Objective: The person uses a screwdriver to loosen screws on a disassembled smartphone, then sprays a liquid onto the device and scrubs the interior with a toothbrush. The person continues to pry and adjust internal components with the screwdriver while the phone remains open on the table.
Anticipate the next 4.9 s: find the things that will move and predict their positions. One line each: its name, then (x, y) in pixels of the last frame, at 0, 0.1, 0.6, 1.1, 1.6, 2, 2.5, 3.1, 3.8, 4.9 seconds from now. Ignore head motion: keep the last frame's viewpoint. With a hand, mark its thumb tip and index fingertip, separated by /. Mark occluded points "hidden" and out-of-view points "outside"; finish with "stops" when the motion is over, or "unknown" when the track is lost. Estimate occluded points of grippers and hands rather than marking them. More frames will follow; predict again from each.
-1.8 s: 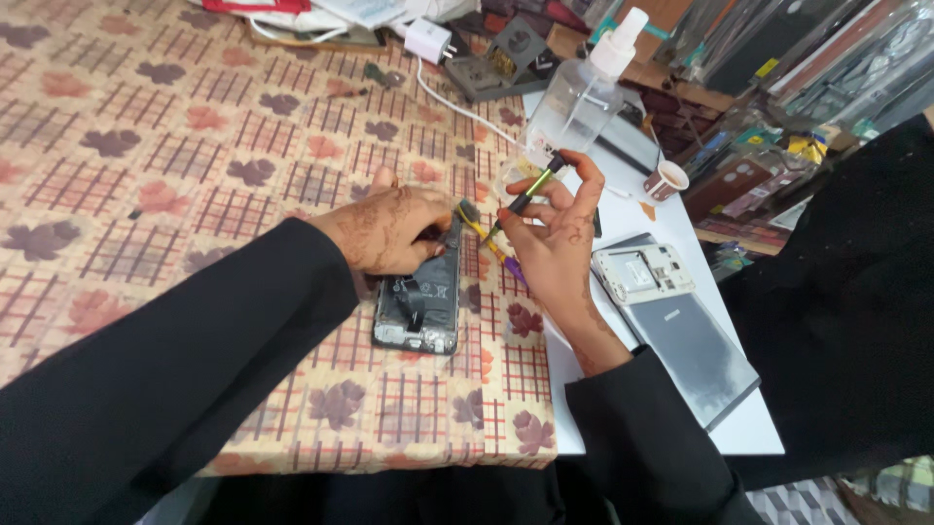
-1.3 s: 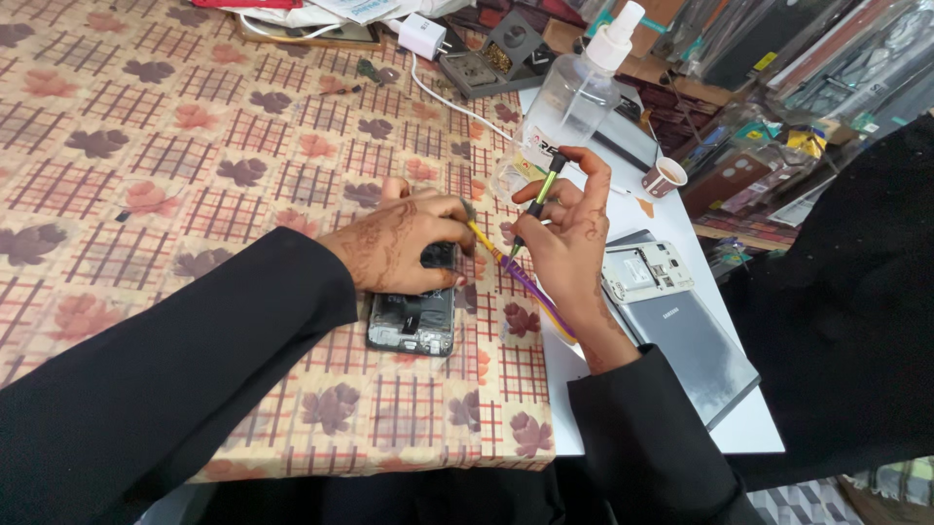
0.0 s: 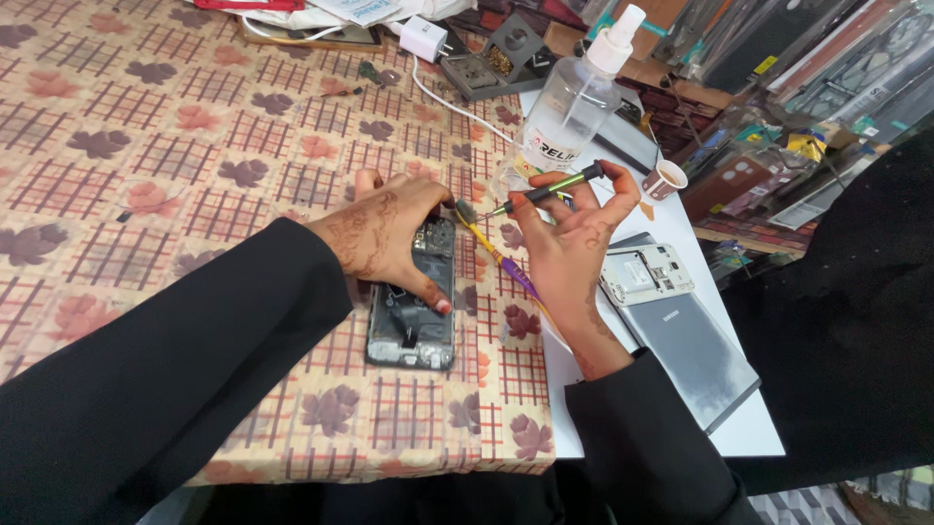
green and black screwdriver: (546, 191) (535, 192) (525, 197) (522, 197) (489, 189) (474, 178) (487, 181) (494, 185) (496, 189) (488, 183)
left hand: (437, 313)/(443, 207) (441, 320)/(449, 214) (438, 322)/(446, 212) (439, 324)/(446, 212) (441, 326)/(446, 219) (440, 328)/(448, 228) (423, 309)/(440, 228) (424, 309)/(444, 226) (436, 295)/(450, 217) (438, 259)/(446, 229)
right hand: (518, 199)/(593, 162) (512, 207)/(584, 169) (504, 214)/(569, 171) (502, 213)/(566, 171) (490, 200)/(524, 156) (468, 188)/(496, 143) (471, 186)/(518, 143) (472, 195)/(531, 158) (478, 202)/(534, 169) (480, 197)/(513, 136)

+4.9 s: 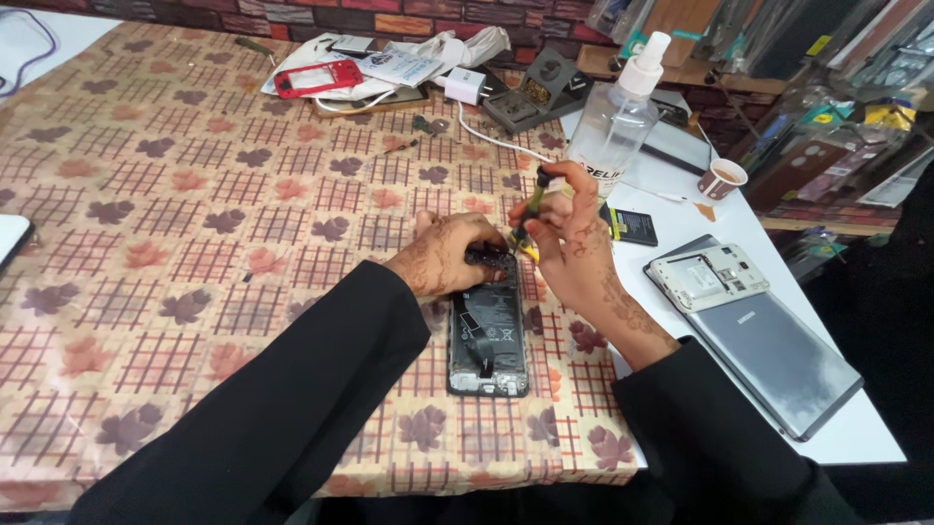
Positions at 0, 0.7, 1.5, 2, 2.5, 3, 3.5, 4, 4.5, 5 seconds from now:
green and black screwdriver: (531, 209) (523, 212) (542, 207) (478, 267) (470, 272) (501, 255) (512, 260) stops
left hand: (496, 282)/(500, 254) (370, 226)/(375, 215) (410, 268)/(407, 251) (407, 270)/(412, 260) (406, 270)/(411, 257) (405, 267)/(413, 259) (415, 267)/(426, 257) (420, 272)/(426, 260) (419, 273)/(427, 262) (433, 280)/(427, 261)
right hand: (525, 221)/(548, 164) (516, 225)/(546, 192) (523, 211)/(579, 166) (470, 275)/(495, 253) (462, 283)/(485, 252) (489, 262)/(530, 228) (499, 264)/(536, 230) (496, 265)/(533, 230) stops

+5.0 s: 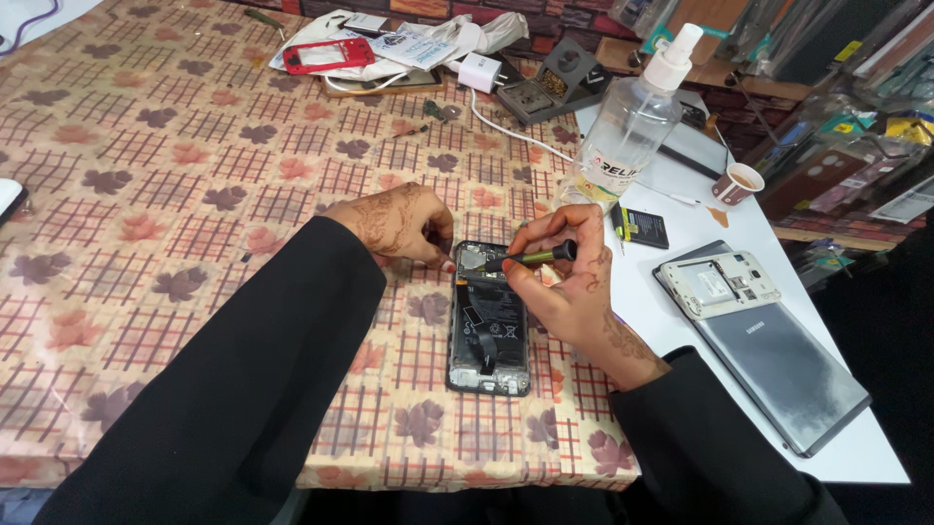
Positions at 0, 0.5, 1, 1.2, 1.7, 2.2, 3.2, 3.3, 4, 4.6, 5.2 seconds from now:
green and black screwdriver: (525, 258) (527, 258) (525, 258) (524, 258) (508, 225) (475, 224) (488, 224) (480, 227) (478, 226) (468, 230) (490, 215)
left hand: (445, 271)/(439, 251) (449, 275)/(444, 252) (451, 274)/(448, 249) (452, 274)/(449, 248) (451, 270)/(450, 250) (402, 230)/(407, 213) (418, 243)/(421, 222) (418, 239)/(422, 225) (397, 237)/(403, 225) (434, 257)/(439, 238) (432, 256)/(435, 237)
right hand: (512, 263)/(550, 229) (515, 260)/(556, 229) (513, 264)/(552, 230) (512, 265)/(549, 230) (503, 236)/(540, 182) (486, 221)/(487, 195) (465, 251)/(512, 193) (465, 251)/(509, 194) (470, 237)/(495, 202) (458, 257)/(488, 211) (474, 247)/(524, 169)

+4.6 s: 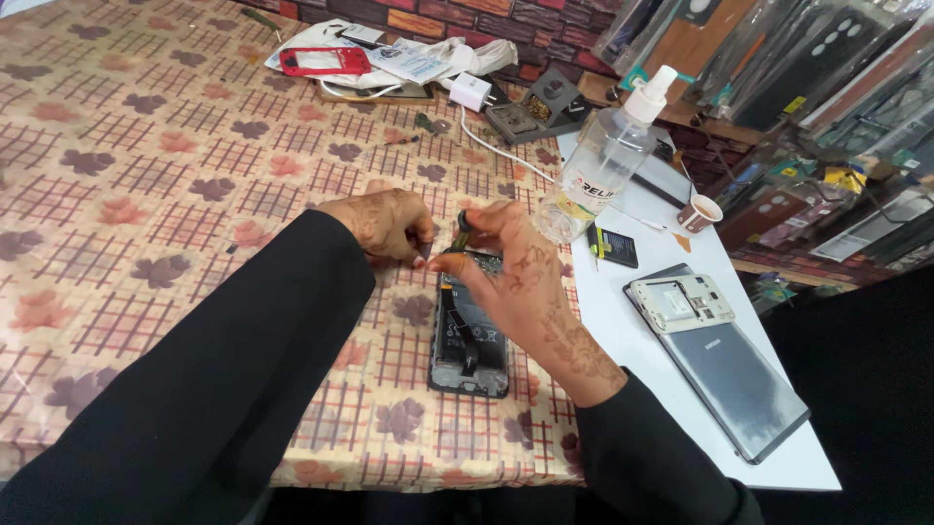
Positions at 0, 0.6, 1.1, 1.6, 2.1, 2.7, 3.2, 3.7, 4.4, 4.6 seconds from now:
green and black screwdriver: (458, 241) (479, 228) (465, 241) (477, 234) (531, 209) (514, 211) (508, 214) (510, 213) (530, 218) (543, 224)
left hand: (418, 265)/(424, 247) (416, 264)/(419, 246) (414, 267)/(411, 246) (415, 267)/(414, 247) (445, 294)/(454, 226) (427, 314)/(458, 242) (428, 316)/(457, 244) (425, 312)/(458, 237) (424, 316)/(458, 245) (424, 316)/(457, 247)
right hand: (446, 266)/(479, 224) (461, 258)/(514, 186) (447, 263)/(504, 217) (461, 252)/(520, 206) (510, 220)/(578, 177) (490, 231)/(551, 178) (489, 231)/(544, 178) (489, 233)/(549, 179) (506, 236)/(570, 187) (517, 245)/(581, 196)

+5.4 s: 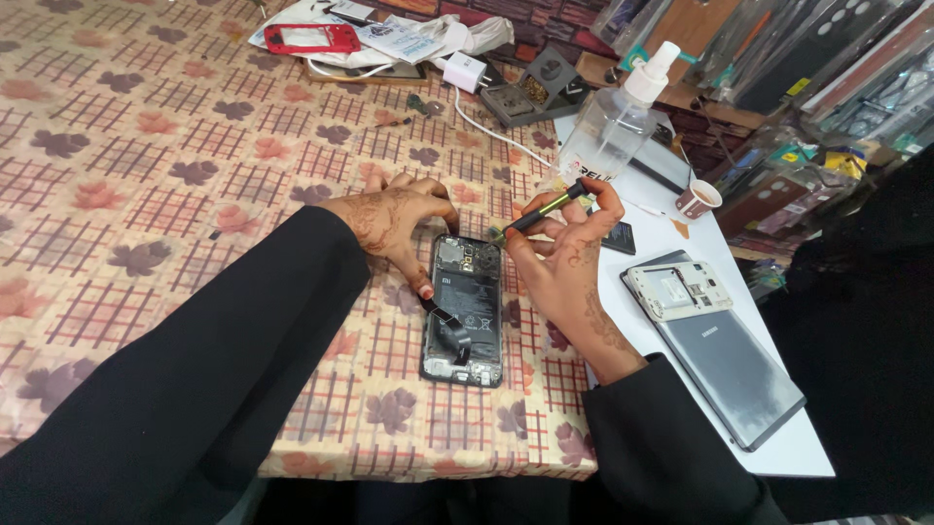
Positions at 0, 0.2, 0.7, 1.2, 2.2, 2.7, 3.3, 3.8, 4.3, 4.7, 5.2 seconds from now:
green and black screwdriver: (539, 213) (536, 214) (537, 214) (535, 213) (528, 215) (537, 211) (532, 213) (523, 210) (509, 214) (520, 219) (523, 217)
left hand: (417, 301)/(452, 234) (416, 301)/(451, 233) (418, 301)/(452, 232) (417, 303)/(450, 232) (432, 305)/(473, 238) (443, 310)/(464, 258) (451, 307)/(462, 259) (453, 291)/(460, 262) (356, 239)/(356, 193) (347, 244)/(357, 211) (351, 240)/(351, 202)
right hand: (515, 232)/(575, 185) (515, 232)/(573, 183) (515, 232)/(574, 183) (515, 233)/(574, 183) (507, 239)/(564, 178) (515, 233)/(578, 176) (511, 235)/(571, 179) (516, 239)/(561, 178) (500, 232)/(532, 198) (517, 219)/(554, 194) (523, 220)/(564, 197)

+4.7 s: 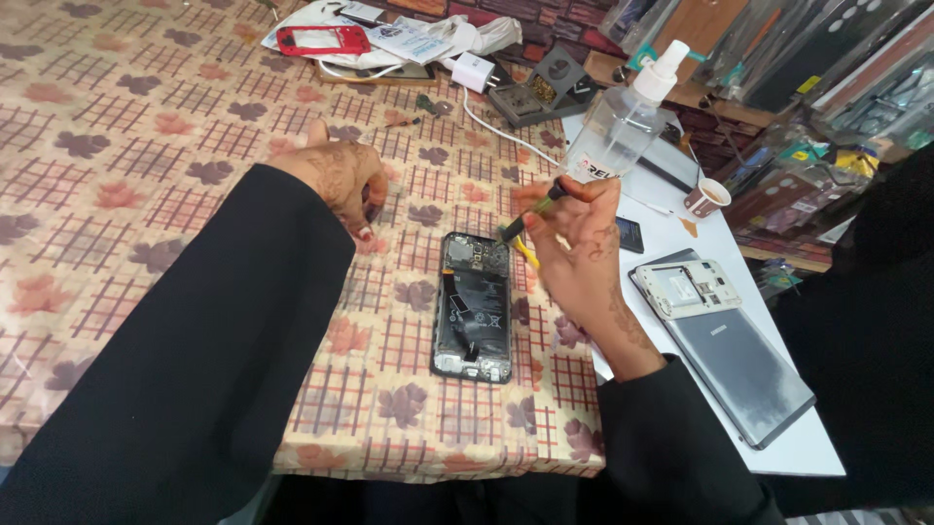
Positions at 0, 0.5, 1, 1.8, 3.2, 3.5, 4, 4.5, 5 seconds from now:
green and black screwdriver: (530, 216) (533, 213) (531, 219) (532, 223) (522, 216) (524, 213) (531, 209) (516, 208) (512, 238)
left hand: (357, 241)/(367, 208) (361, 237)/(361, 199) (416, 244)/(413, 231) (474, 296)/(477, 267) (446, 313)/(442, 274) stops
right hand: (527, 216)/(565, 191) (533, 216)/(575, 194) (533, 219)/(573, 197) (512, 240)/(570, 213) (516, 234)/(551, 197) (509, 238)/(560, 199) (536, 225)/(568, 178) (518, 228)/(545, 169) (496, 254)/(550, 201)

